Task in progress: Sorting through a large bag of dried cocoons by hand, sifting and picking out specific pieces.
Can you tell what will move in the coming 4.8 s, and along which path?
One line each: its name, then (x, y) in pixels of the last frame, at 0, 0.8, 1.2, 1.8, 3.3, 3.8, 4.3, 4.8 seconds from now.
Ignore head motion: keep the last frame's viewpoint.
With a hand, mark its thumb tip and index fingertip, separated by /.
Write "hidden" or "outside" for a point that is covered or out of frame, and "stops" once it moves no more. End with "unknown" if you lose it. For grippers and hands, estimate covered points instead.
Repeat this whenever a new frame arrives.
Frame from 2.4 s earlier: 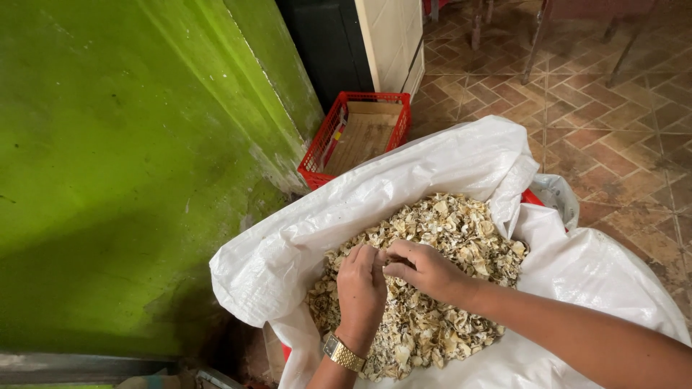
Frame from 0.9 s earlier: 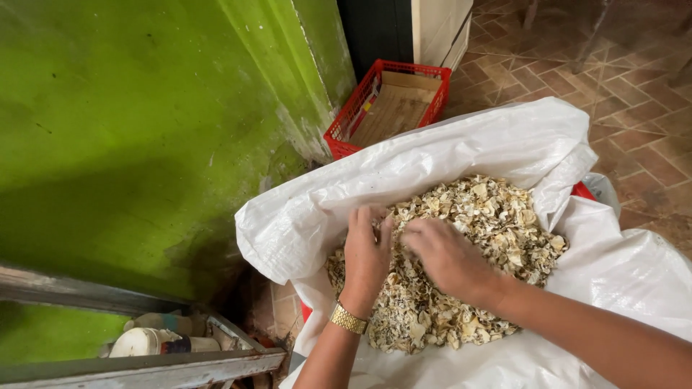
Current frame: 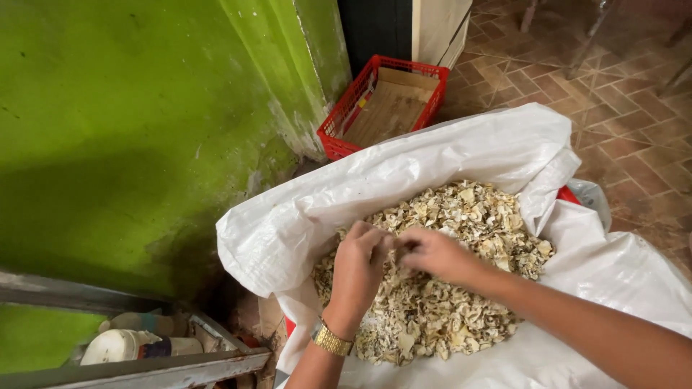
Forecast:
pile of dried cocoons: (438, 276) (438, 276) (438, 276) (438, 276) (439, 261) (441, 261) (444, 274) (444, 274)
small dried cocoon piece: (394, 245) (405, 241) (418, 242) (412, 248) hidden hidden hidden hidden
left hand: (393, 240)/(396, 245) (398, 242)/(396, 239) (419, 254)/(415, 235) (422, 260)/(406, 232) (373, 240)/(372, 260) (403, 241)/(376, 250) (393, 234)/(390, 225) (448, 258)/(431, 234)
right hand: (399, 261)/(392, 257) (411, 243)/(401, 243) (413, 247)/(412, 249) (413, 241)/(407, 251) (397, 285)/(398, 295) (368, 345)/(352, 352) (410, 257)/(399, 255) (423, 238)/(423, 246)

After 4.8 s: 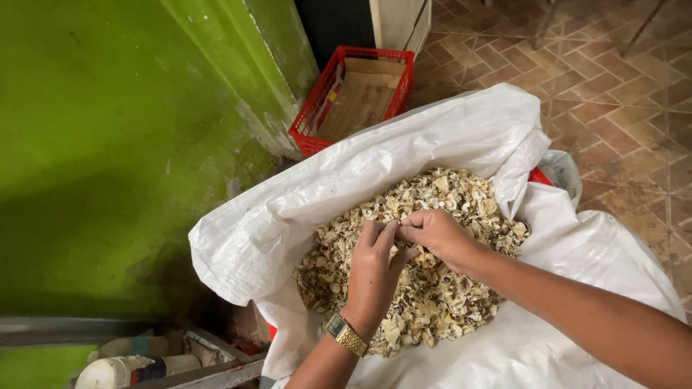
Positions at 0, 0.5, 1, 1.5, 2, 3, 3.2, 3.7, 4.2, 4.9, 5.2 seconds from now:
pile of dried cocoons: (419, 265) (419, 265) (419, 265) (419, 265) (419, 265) (419, 265) (419, 265) (410, 250) (423, 256) (417, 263) (415, 264)
small dried cocoon piece: (398, 225) (390, 236) (402, 232) (385, 237) (377, 236) hidden hidden hidden hidden hidden hidden
left hand: (417, 249)/(399, 226) (388, 231)/(385, 235) (399, 237)/(398, 237) (380, 233)/(397, 245) (380, 240)/(385, 238) (351, 218)/(361, 234) (307, 218)/(315, 240) (325, 224)/(328, 234) (352, 237)/(354, 243) (355, 253)/(354, 229) (360, 255)/(362, 248)
right hand: (391, 231)/(393, 239) (392, 242)/(376, 236) (400, 238)/(391, 245) (389, 234)/(389, 240) (380, 242)/(370, 235) (375, 240)/(363, 231) (349, 265)/(349, 266) (343, 327)/(345, 331) (403, 253)/(367, 243) (407, 250)/(376, 216) (400, 245)/(384, 228)

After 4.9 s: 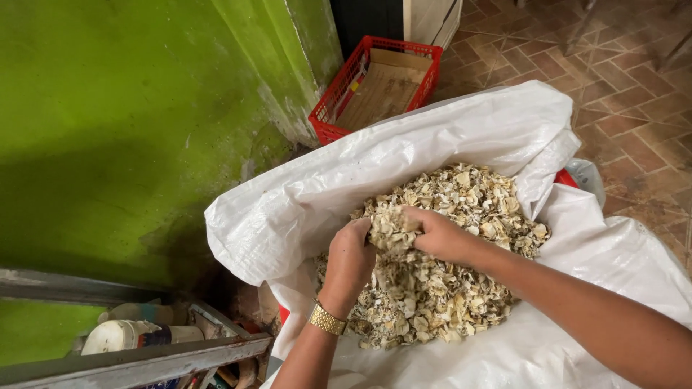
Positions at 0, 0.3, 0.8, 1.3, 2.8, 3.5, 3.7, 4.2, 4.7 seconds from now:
left hand: (372, 242)/(372, 218) (376, 244)/(378, 238) (338, 233)/(346, 209) (360, 233)/(354, 232) (372, 241)/(364, 246) (369, 233)/(377, 215) (376, 225)/(376, 218) (382, 229)/(376, 223) (405, 233)/(393, 211)
right hand: (425, 244)/(395, 207) (418, 239)/(402, 220) (384, 304)/(358, 311) (371, 290)/(362, 289) (390, 291)/(382, 288) (382, 231)/(373, 230) (391, 223)/(379, 228) (393, 220)/(378, 229) (392, 225)/(392, 225)

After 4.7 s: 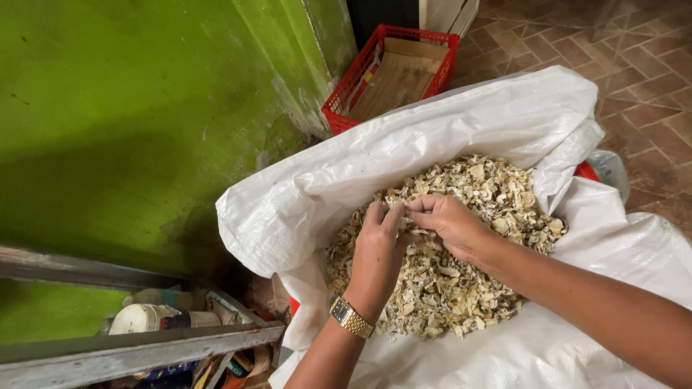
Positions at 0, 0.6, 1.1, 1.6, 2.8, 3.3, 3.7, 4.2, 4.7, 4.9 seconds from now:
left hand: (414, 229)/(403, 206) (399, 221)/(396, 209) (379, 210)/(375, 231) (354, 230)/(372, 214) (367, 216)/(363, 236) (369, 215)/(360, 245) (364, 227)/(359, 227) (383, 251)/(366, 220) (371, 235)/(363, 215) (365, 232)/(359, 219)
right hand: (402, 221)/(402, 221) (402, 211)/(400, 228) (406, 252)/(399, 260) (445, 319)/(406, 326) (412, 314)/(412, 314) (432, 201)/(430, 198) (430, 256)/(427, 210) (442, 257)/(406, 212) (437, 249)/(415, 215) (434, 242)/(419, 211)

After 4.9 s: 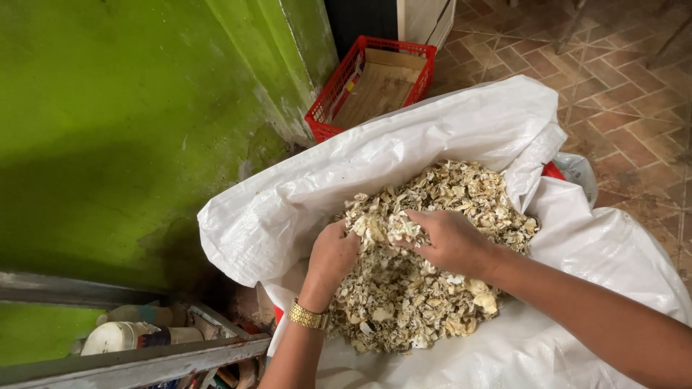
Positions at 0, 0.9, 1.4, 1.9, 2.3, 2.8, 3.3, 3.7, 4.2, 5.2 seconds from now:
pile of dried cocoons: (424, 257) (424, 257) (423, 256) (418, 252) (414, 245) (413, 248) (415, 249) (414, 249) (414, 257) (417, 259)
left hand: (352, 235)/(345, 223) (360, 222)/(364, 243) (388, 257)/(369, 256) (413, 291)/(397, 313) (410, 271)/(403, 263) (398, 262)/(394, 261) (387, 253)/(386, 256) (383, 254)/(383, 260) (369, 255)/(365, 262) (341, 256)/(353, 237)
right hand: (418, 243)/(403, 213) (400, 237)/(408, 234) (470, 251)/(483, 253) (443, 276)/(466, 250) (398, 263)/(425, 258) (398, 257)/(428, 250) (410, 243)/(441, 234) (408, 234)/(441, 225) (423, 243)/(425, 247) (426, 216)/(415, 215)

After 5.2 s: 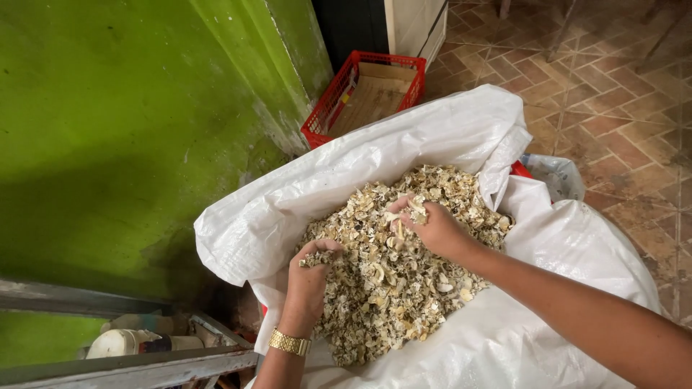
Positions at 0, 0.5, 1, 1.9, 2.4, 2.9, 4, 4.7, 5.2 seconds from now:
pile of dried cocoons: (398, 261) (399, 261) (400, 250) (400, 254) (399, 251) (398, 252) (394, 252) (395, 253) (396, 247)
left hand: (328, 260)/(338, 242) (348, 254)/(335, 248) (363, 291)/(357, 307) (399, 324)/(384, 297) (369, 278)/(364, 249) (382, 283)/(377, 266) (348, 264)/(342, 249) (340, 259)/(342, 254) (347, 266)/(343, 250)
right hand: (404, 220)/(395, 220) (400, 260)/(380, 230) (407, 307)/(391, 309) (378, 285)/(397, 261) (381, 265)/(369, 233) (374, 254)/(377, 256) (376, 252)/(369, 256) (382, 250)/(371, 247) (387, 284)/(362, 285)

